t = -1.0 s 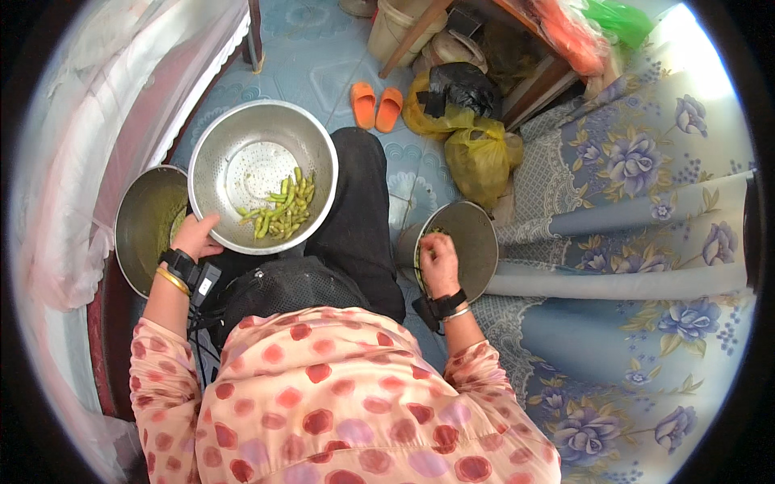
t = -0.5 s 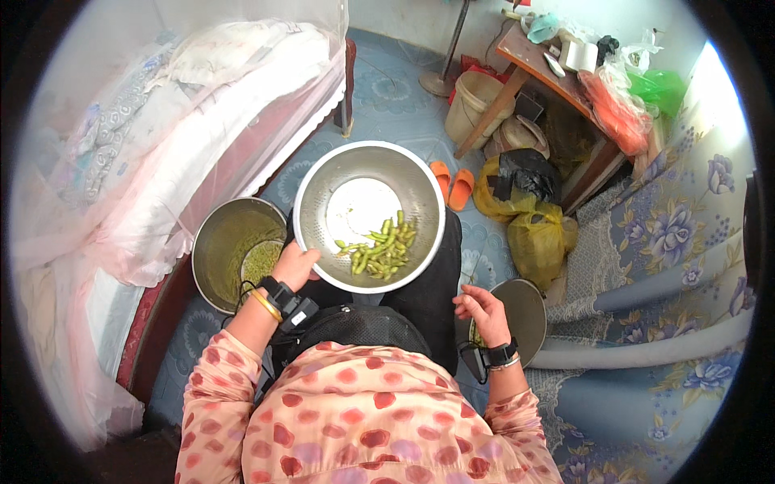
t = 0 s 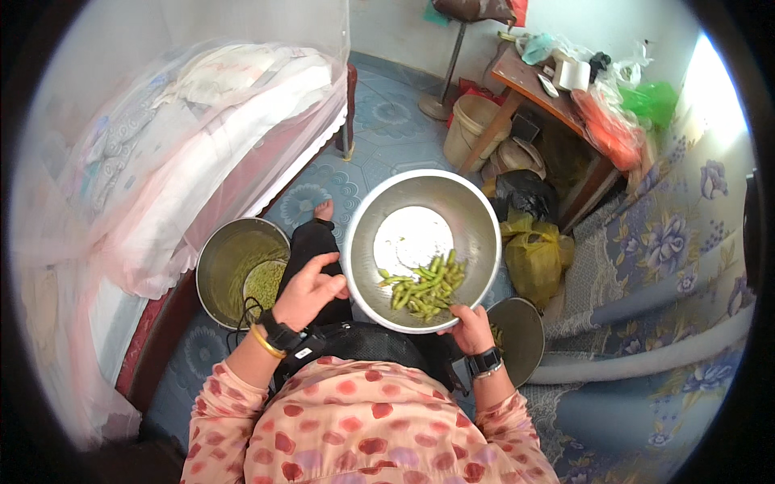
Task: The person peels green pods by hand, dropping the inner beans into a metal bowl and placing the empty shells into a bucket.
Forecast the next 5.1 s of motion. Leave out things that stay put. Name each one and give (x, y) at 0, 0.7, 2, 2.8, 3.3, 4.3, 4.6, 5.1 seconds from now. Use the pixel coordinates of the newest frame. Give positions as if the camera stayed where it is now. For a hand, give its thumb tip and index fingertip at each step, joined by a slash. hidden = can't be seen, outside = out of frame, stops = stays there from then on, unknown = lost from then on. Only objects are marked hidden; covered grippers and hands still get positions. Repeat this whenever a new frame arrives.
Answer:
metal colander with green pods: (421, 250) (499, 271) (480, 285) (486, 293) (449, 270) (391, 262) stops
left hand: (337, 279)/(338, 262) (166, 256)/(179, 251) (148, 268)/(154, 244) (149, 268)/(157, 250) (157, 266)/(165, 250) (177, 266)/(197, 264) (167, 266)/(190, 262) (169, 260)/(173, 239)
right hand: (454, 307)/(446, 299) (490, 322)/(486, 320) (474, 330)/(469, 328) (481, 335)/(476, 337) (463, 311)/(460, 315) (420, 294)/(416, 301) (420, 293)/(418, 297) (424, 291)/(419, 295)

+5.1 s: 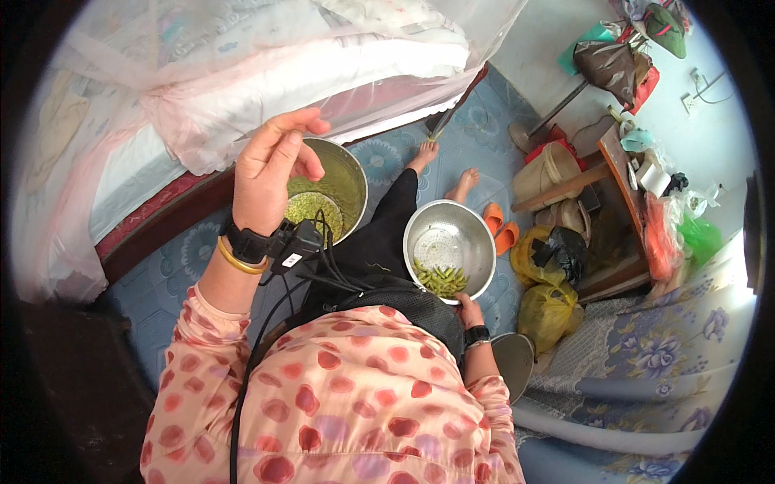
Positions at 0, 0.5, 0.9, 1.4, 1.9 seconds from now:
thin green pod scrap: (380, 267) (380, 267) (388, 260) (395, 252) hidden
left hand: (297, 134)/(317, 115) (398, 239)/(394, 235) (377, 266)/(375, 256) (384, 258)/(380, 254) (432, 226)/(429, 227)
right hand: (460, 291)/(452, 293) (458, 291)/(450, 293) (457, 292)/(449, 294) (464, 288)/(456, 289) (470, 283)/(469, 286)

